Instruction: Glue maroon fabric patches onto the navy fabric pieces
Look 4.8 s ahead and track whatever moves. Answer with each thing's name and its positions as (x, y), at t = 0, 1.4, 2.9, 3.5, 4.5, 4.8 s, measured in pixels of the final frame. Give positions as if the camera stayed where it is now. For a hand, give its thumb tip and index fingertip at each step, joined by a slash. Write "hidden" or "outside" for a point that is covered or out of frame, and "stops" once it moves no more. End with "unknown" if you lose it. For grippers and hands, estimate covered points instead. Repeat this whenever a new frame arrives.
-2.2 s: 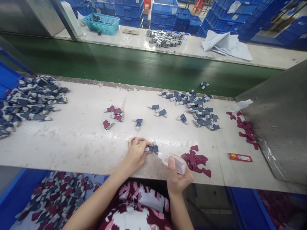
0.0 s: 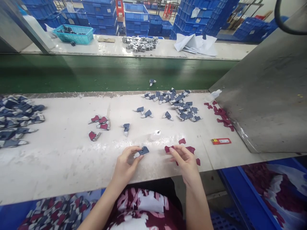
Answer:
navy fabric piece: (142, 151) (141, 151) (147, 154) (151, 161) (150, 158) (151, 157)
maroon fabric patch: (168, 149) (178, 136) (149, 156) (156, 165) (153, 162) (153, 160)
navy fabric piece: (152, 82) (135, 84) (138, 103) stops
left hand: (140, 155)/(141, 151) (133, 88)/(135, 86) (148, 159)/(146, 153) (154, 166)/(150, 156) (153, 164)/(148, 156) (151, 162)/(150, 155)
right hand: (170, 148)/(170, 149) (181, 137)/(177, 139) (152, 157)/(150, 157) (156, 164)/(153, 160) (155, 157)/(150, 157) (155, 157)/(150, 155)

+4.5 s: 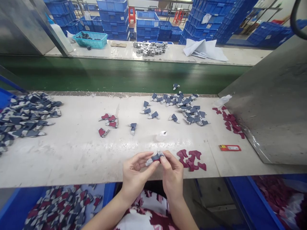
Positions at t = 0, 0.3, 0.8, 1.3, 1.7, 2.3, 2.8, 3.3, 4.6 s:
translucent glue bottle: (163, 136) (163, 136) (163, 136) (163, 136) (163, 136) (167, 156) (182, 159) (173, 158) (175, 160)
navy fabric piece: (155, 157) (156, 155) (154, 152) (150, 153) (105, 136) (100, 139) stops
maroon fabric patch: (159, 160) (159, 159) (156, 152) (151, 154) (106, 137) (100, 139) stops
navy fabric piece: (176, 86) (176, 86) (176, 86) (176, 86) (176, 86) (146, 83) (155, 132) (151, 150) (150, 150)
left hand: (159, 162)/(154, 154) (156, 160)/(156, 154) (151, 157)/(153, 148) (151, 155)/(149, 150) (105, 134)/(108, 132) (144, 88)/(142, 83) (146, 128)/(147, 131) (147, 151)/(149, 148) (147, 151)/(149, 148)
right hand: (160, 156)/(155, 156) (160, 156)/(156, 154) (156, 156)/(153, 151) (153, 156)/(149, 150) (155, 150)/(154, 143) (158, 152)/(163, 146) (174, 157)/(175, 149) (166, 154)/(166, 152) (169, 155)/(169, 154)

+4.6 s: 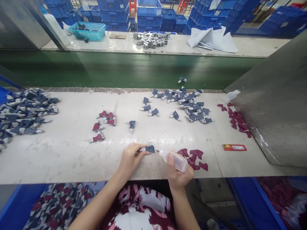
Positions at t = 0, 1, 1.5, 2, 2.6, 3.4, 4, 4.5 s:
translucent glue bottle: (175, 160) (167, 160) (167, 159) (176, 161) (173, 160) (172, 149) stops
navy fabric piece: (182, 80) (182, 80) (182, 80) (182, 80) (182, 80) (131, 79) (144, 99) (141, 115)
left hand: (146, 150)/(148, 147) (146, 150)/(148, 148) (147, 151)/(148, 148) (145, 149)/(147, 147) (146, 150)/(147, 147) (132, 86)/(131, 82) (140, 98)/(141, 98) (144, 151)/(147, 145)
right hand: (168, 155)/(169, 154) (161, 155)/(161, 152) (162, 155)/(161, 153) (171, 155)/(169, 155) (167, 154)/(166, 155) (163, 147)/(167, 143) (180, 155)/(189, 146) (186, 151)/(181, 151)

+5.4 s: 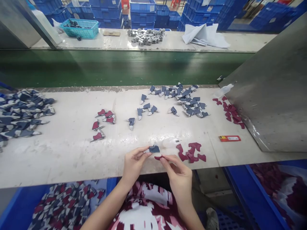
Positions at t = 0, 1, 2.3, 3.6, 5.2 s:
navy fabric piece: (153, 149) (152, 144) (154, 150) (149, 151) (108, 133)
maroon fabric patch: (159, 157) (153, 146) (156, 153) (151, 153) (106, 132)
navy fabric piece: (220, 78) (220, 78) (220, 78) (220, 78) (151, 140)
left hand: (151, 153)/(150, 147) (154, 152)/(150, 149) (155, 155)/(151, 151) (147, 154)/(148, 150) (145, 135)/(148, 139)
right hand: (161, 159)/(160, 159) (157, 152)/(156, 153) (155, 152)/(154, 148) (152, 156)/(149, 148) unknown

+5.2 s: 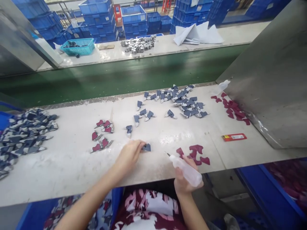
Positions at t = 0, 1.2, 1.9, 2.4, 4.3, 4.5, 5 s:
translucent glue bottle: hidden (169, 162) (175, 166) (166, 163) (155, 141) stops
navy fabric piece: (146, 148) (146, 152) (146, 153) (145, 153) (149, 154) (148, 154) (146, 154)
maroon fabric patch: hidden hidden hidden hidden hidden (194, 148) (170, 144)
left hand: (143, 141)/(146, 145) (145, 153)/(149, 150) (146, 153)/(150, 150) (147, 153)/(150, 150) (143, 155)/(145, 149) (146, 154)/(147, 149) (146, 157)/(147, 151)

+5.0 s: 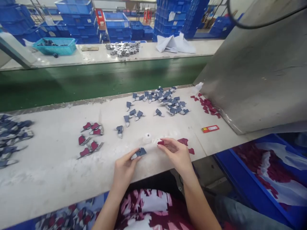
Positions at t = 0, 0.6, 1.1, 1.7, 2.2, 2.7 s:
navy fabric piece: (140, 153) (144, 157) (143, 157) (145, 159) stops
maroon fabric patch: (161, 142) (147, 159) (145, 158) (147, 161) stops
left hand: (140, 158)/(140, 152) (146, 162)/(145, 153) (148, 162)/(144, 154) (150, 163)/(147, 156) stops
right hand: (159, 147)/(159, 145) (150, 157)/(150, 157) (148, 158)/(147, 161) (150, 159)/(146, 155) stops

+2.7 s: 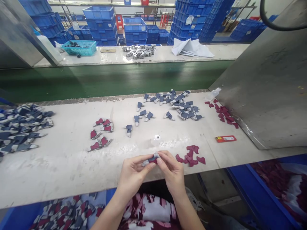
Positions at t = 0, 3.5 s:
right hand: (157, 159)/(153, 155) (150, 157)/(150, 152)

